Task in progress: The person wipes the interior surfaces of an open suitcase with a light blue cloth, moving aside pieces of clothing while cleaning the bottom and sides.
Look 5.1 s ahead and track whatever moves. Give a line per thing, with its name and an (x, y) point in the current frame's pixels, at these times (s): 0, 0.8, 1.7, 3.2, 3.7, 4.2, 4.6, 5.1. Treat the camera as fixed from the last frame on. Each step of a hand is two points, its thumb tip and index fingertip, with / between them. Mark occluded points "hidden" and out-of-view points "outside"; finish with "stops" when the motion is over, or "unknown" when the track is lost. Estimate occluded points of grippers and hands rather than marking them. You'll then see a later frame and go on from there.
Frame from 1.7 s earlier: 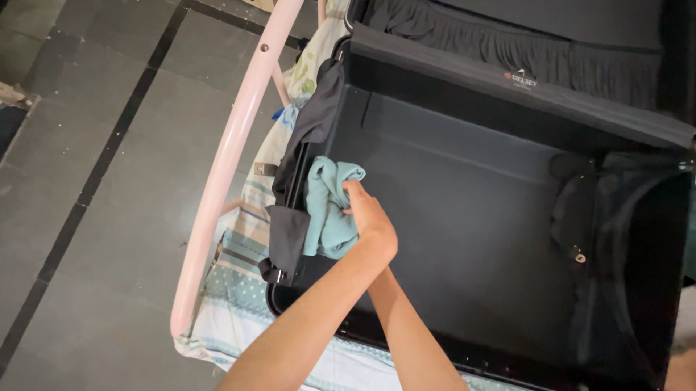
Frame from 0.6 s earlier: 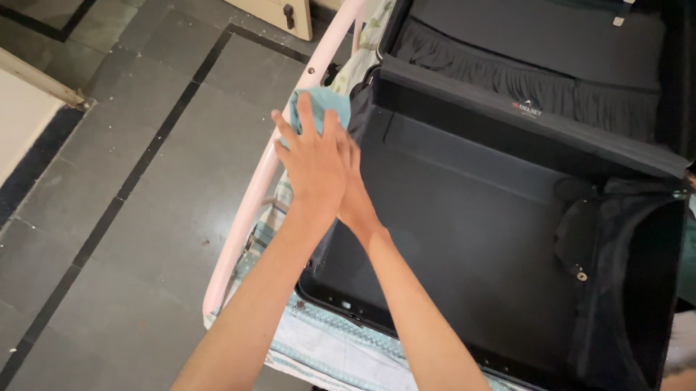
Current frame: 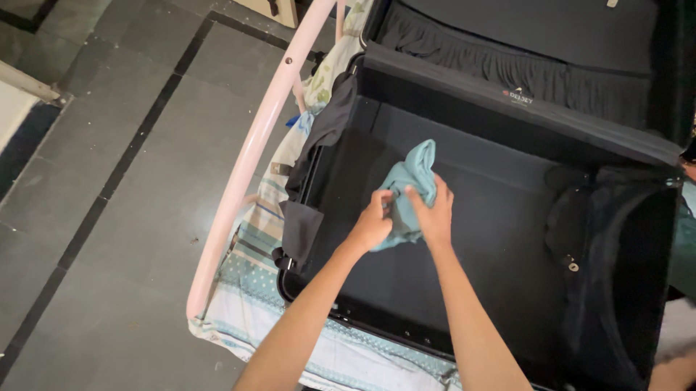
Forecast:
light blue cloth: (408, 195) (391, 210) (375, 225) (355, 242) (378, 206) (367, 215) (354, 229) (391, 175)
left hand: (388, 219)/(391, 193) (345, 177)/(355, 160) (313, 172)/(316, 159) (296, 170)/(293, 155) (299, 168)/(300, 156) (300, 168)/(302, 158) (299, 170)/(298, 157) (293, 167)/(296, 156)
right hand: (406, 189)/(434, 171) (364, 219)/(354, 212) (364, 243)/(349, 214) (341, 225)/(340, 205) (389, 195)/(409, 167) (354, 229)/(350, 185) (356, 212)/(349, 203) (389, 169)/(408, 135)

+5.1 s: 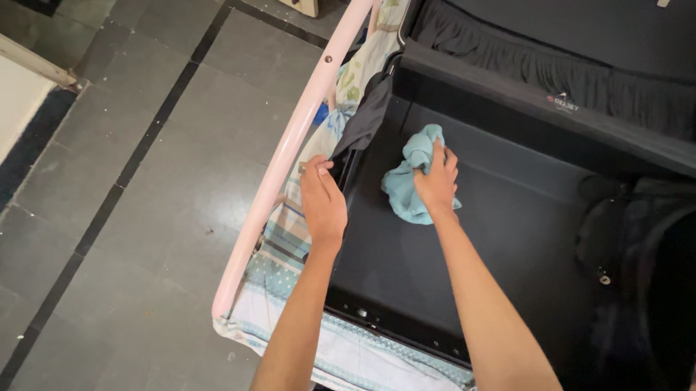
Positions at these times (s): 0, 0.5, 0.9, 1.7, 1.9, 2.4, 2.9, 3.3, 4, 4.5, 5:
light blue cloth: (415, 177) (386, 234) (383, 235) (395, 209) (371, 229) (377, 229) (419, 165) (393, 196) (385, 262) (387, 265) (396, 212)
left hand: (323, 168)/(325, 157) (324, 169)/(326, 156) (322, 168)/(324, 155) (314, 164)/(318, 157) (314, 165)/(318, 157) (318, 164)/(322, 153) (313, 163)/(318, 157) (309, 163)/(318, 157) (313, 161)/(321, 155) (318, 162)/(324, 157) (319, 161)/(324, 157)
right hand: (414, 171)/(436, 137) (371, 222)/(358, 198) (379, 211)/(368, 213) (407, 186)/(407, 166) (372, 204)/(366, 190) (374, 202)/(366, 201) (423, 147)/(411, 140) (397, 176)/(397, 159) (368, 265)/(346, 255) (364, 280)/(340, 278) (379, 213)/(354, 198)

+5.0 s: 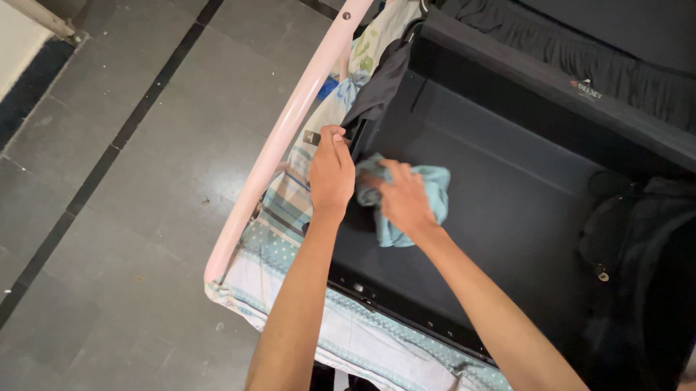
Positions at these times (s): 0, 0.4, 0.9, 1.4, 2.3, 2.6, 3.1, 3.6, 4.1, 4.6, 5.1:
light blue cloth: (406, 199) (426, 157) (418, 176) (465, 204) (424, 115) (416, 131) (401, 204) (480, 187) (382, 153) (578, 211) (391, 191)
left hand: (336, 137)/(341, 133) (337, 136)/(342, 131) (341, 139)/(345, 134) (341, 137)/(344, 134) (341, 138)/(344, 134) (344, 140)/(348, 134) (345, 140)/(349, 137) (343, 139)/(345, 134) (339, 139)/(342, 132) (345, 144)/(348, 139) (348, 145)/(350, 141)
right hand: (388, 198)/(364, 180) (385, 179)/(376, 174) (382, 192)/(366, 176) (476, 186)/(479, 167) (428, 113)/(443, 76) (409, 128)/(411, 89) (397, 219)/(363, 200) (466, 184)/(494, 153) (381, 146)/(395, 120) (602, 210)/(632, 195) (415, 186)/(416, 157)

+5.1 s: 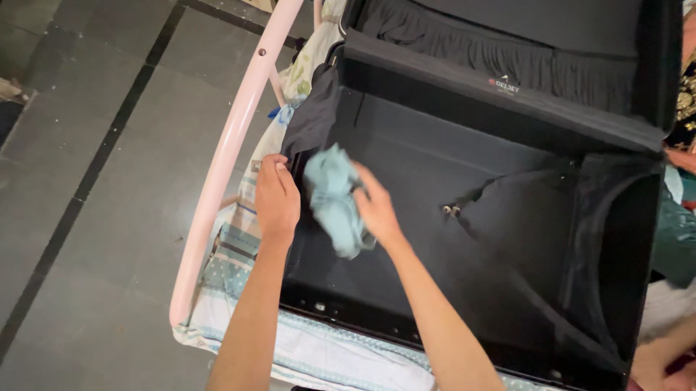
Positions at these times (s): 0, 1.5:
light blue cloth: (338, 201) (370, 149)
left hand: (280, 165)/(283, 160) (298, 165)/(286, 158)
right hand: (360, 193)/(356, 164) (373, 176)/(354, 147)

